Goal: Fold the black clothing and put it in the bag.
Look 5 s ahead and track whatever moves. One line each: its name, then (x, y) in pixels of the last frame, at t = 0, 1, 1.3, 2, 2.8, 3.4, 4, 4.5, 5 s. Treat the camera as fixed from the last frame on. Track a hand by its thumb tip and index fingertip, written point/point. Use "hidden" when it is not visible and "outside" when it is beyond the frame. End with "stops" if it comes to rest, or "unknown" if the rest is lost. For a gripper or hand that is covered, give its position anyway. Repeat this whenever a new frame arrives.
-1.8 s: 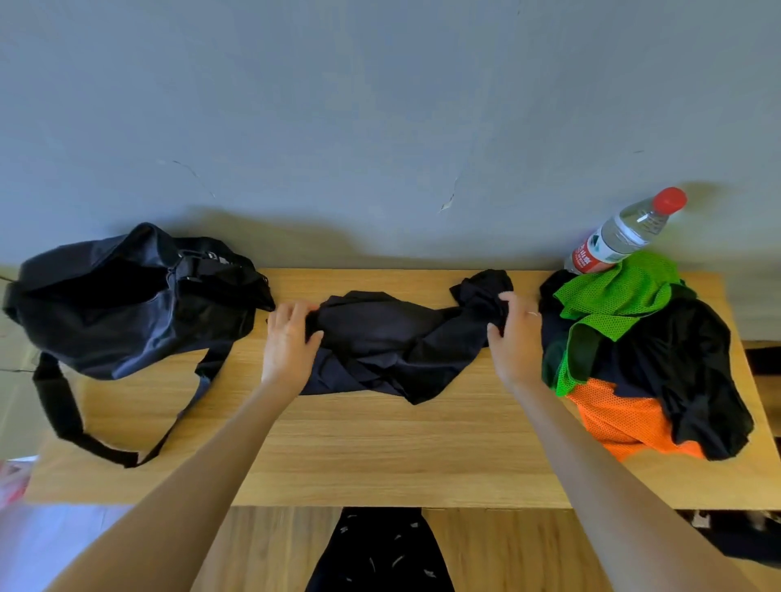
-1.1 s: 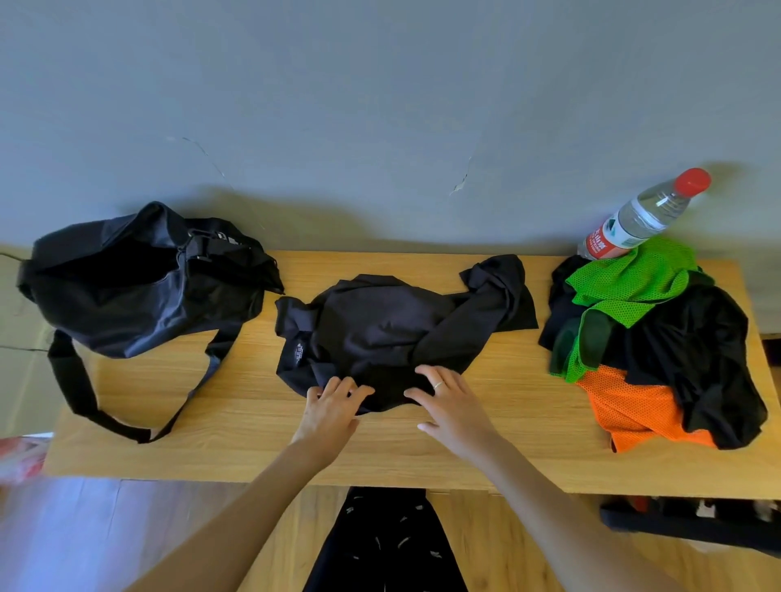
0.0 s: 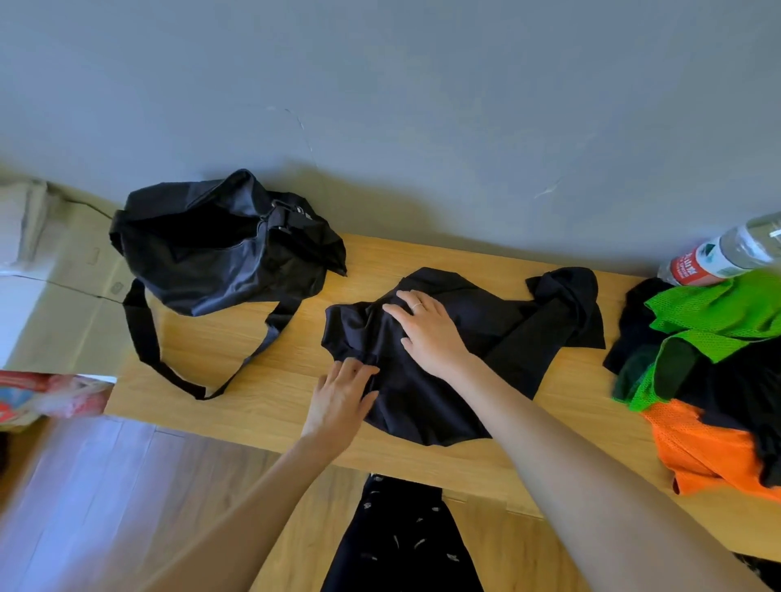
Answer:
black garment with small logo: (445, 356) (442, 356) (452, 361) (447, 336) (449, 339) (518, 275) (566, 226) (572, 239) (602, 191)
left hand: (372, 397)/(373, 371) (396, 305)/(392, 293) (413, 306)/(407, 302) (345, 290)/(346, 278) (351, 302)/(360, 295) (371, 208)/(376, 180) (357, 96)/(361, 79) (322, 79)/(345, 61) outside
right hand: (405, 331)/(388, 299) (480, 372)/(494, 340) (515, 392)/(539, 395) (573, 326)/(584, 309) (553, 334)/(557, 338) (678, 278)/(707, 222) outside outside outside

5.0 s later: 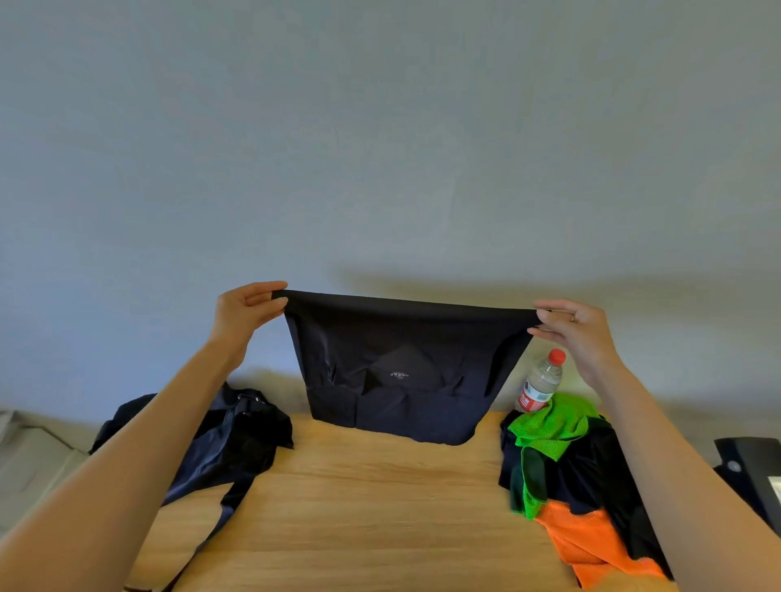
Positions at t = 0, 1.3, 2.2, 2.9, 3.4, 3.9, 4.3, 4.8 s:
black garment with small logo: (403, 364) (396, 351) (402, 372) (392, 436) (390, 426) (389, 447) (391, 458) (390, 464)
left hand: (285, 302)/(285, 285) (262, 269)/(264, 270) (256, 305)/(260, 302) (259, 361)/(262, 359) (294, 380)/(295, 375) (298, 463)/(302, 455) (295, 495)/(301, 487) (290, 512)/(302, 501)
right hand: (538, 314)/(533, 304) (549, 290)/(546, 283) (557, 319)/(559, 313) (531, 362)/(530, 358) (486, 372)/(484, 367) (486, 451)/(479, 442) (485, 486)/(477, 478) (485, 499)/(474, 493)

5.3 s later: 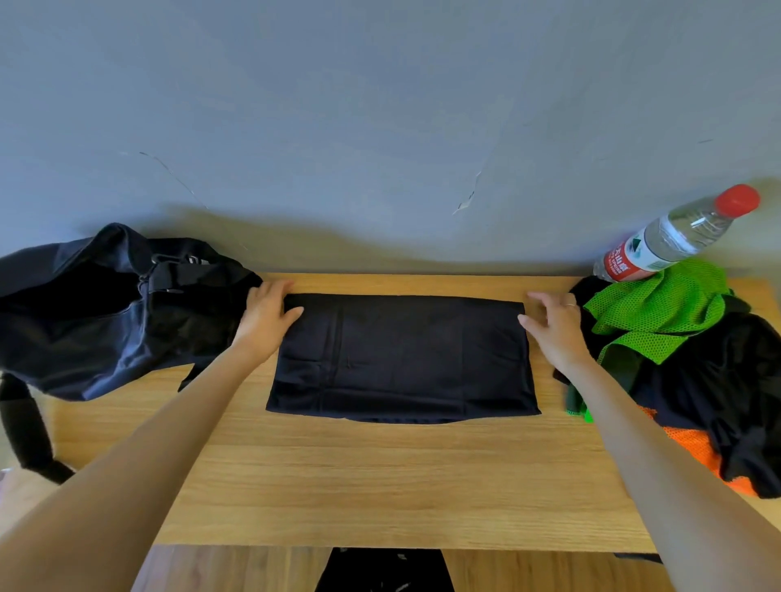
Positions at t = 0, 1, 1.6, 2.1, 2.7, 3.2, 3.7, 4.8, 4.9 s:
black garment with small logo: (405, 358) (413, 320) (414, 446) (410, 426) (415, 374) (420, 371) (413, 367) (410, 369) (398, 367)
left hand: (297, 308)/(292, 284) (277, 288)/(278, 272) (213, 400)/(220, 390) (288, 373)/(290, 370) (355, 357)/(353, 307) (369, 387)/(381, 310) (510, 469)/(519, 431) (480, 428)/(504, 417) (456, 423)/(477, 424)
right hand: (518, 316)/(526, 295) (566, 298)/(563, 288) (648, 403)/(645, 399) (529, 358)/(531, 353) (479, 352)/(479, 308) (461, 399)/(472, 333) (528, 350)/(531, 322) (515, 334)/(520, 310) (496, 326)/(501, 303)

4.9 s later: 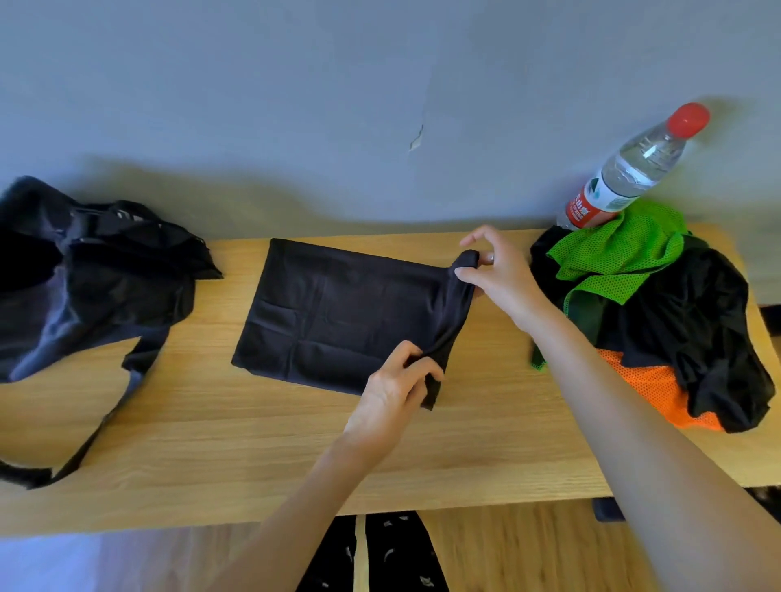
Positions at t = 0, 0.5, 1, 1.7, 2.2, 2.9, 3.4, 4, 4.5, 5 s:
black garment with small logo: (356, 320) (299, 317) (284, 317) (270, 309) (295, 310) (361, 336) (361, 341) (353, 344) (351, 367) (356, 368)
left hand: (420, 374)/(441, 371) (283, 360)/(290, 345) (228, 365)/(238, 347) (203, 366)/(214, 341) (255, 336)/(270, 295) (317, 283)/(312, 257) (323, 286)/(316, 272) (306, 321)/(303, 311) (287, 394)/(297, 386) (314, 360)/(285, 329)
right hand: (457, 271)/(461, 247) (313, 248)/(310, 241) (261, 261)/(260, 244) (251, 261)/(243, 228) (298, 323)/(297, 278) (414, 285)/(425, 253) (414, 280)/(419, 273) (426, 313)/(425, 305) (416, 395)/(409, 391) (402, 365)/(422, 334)

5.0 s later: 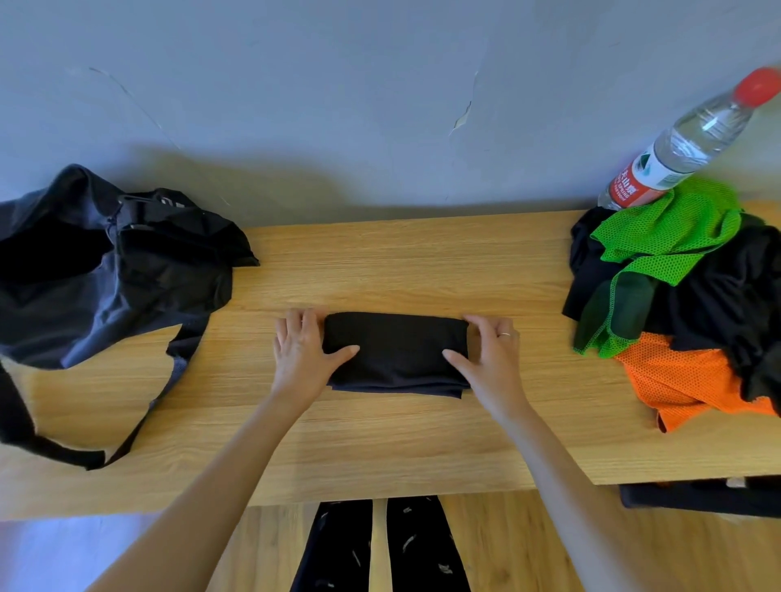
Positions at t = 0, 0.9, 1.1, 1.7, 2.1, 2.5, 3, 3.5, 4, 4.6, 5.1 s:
black garment with small logo: (397, 353) (410, 343) (408, 331) (274, 277) outside outside (17, 248) (54, 253) (14, 243) (59, 252) (76, 260)
black duffel bag: (98, 269) (98, 269) (98, 269) (98, 269) (98, 269) (98, 269) (98, 269) (98, 269) (75, 265) (109, 266) (117, 271)
left hand: (354, 345)/(325, 315) (362, 351)/(364, 316) (361, 352)/(357, 301) (210, 319)/(199, 239) outside outside outside (20, 284)/(23, 227) (40, 301)/(38, 241) (77, 291)/(113, 244) (84, 317)/(81, 275)
right hand: (443, 350)/(462, 319) (460, 343)/(450, 315) (457, 347)/(450, 297) (348, 299)/(330, 217) (72, 254)/(41, 167) outside (102, 257)/(68, 200) (120, 247)/(92, 199) (102, 227)/(68, 171) (123, 218)/(122, 189) (80, 214)/(68, 176)

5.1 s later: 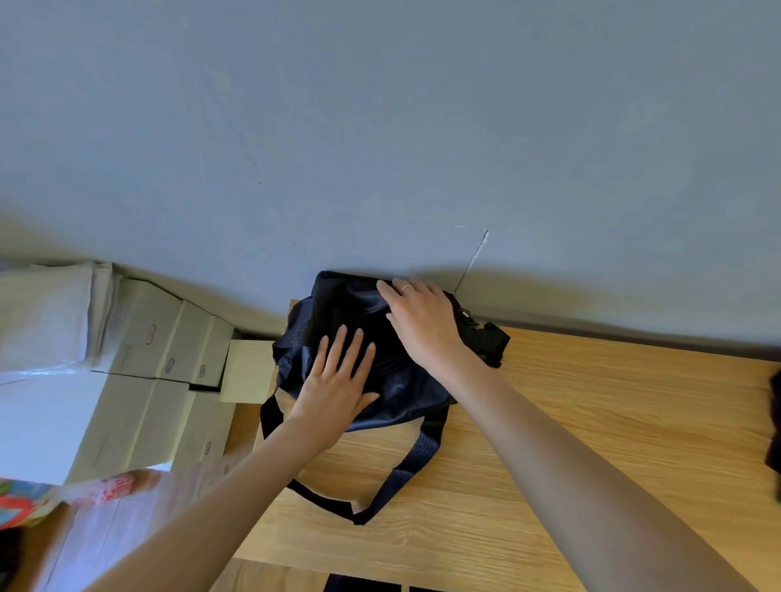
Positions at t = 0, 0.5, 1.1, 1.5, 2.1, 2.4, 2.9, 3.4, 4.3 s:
black duffel bag: (378, 352) (379, 352) (377, 352) (381, 350) (382, 349) (384, 353) (384, 363) (387, 361) (300, 337)
left hand: (370, 397)/(359, 354) (378, 387)/(364, 358) (378, 381)/(372, 332) (370, 397)/(380, 359) (346, 412)/(359, 356) (342, 399)/(353, 351) (334, 410)/(342, 402) (334, 413)/(346, 385) (667, 428)/(688, 386)
right hand: (392, 314)/(386, 280) (383, 318)/(373, 278) (399, 289)/(385, 275) (407, 319)/(390, 282) (411, 384)/(418, 379) (420, 391)/(422, 385) (375, 407)/(367, 375) (366, 397)/(362, 370) (742, 445)/(725, 397)

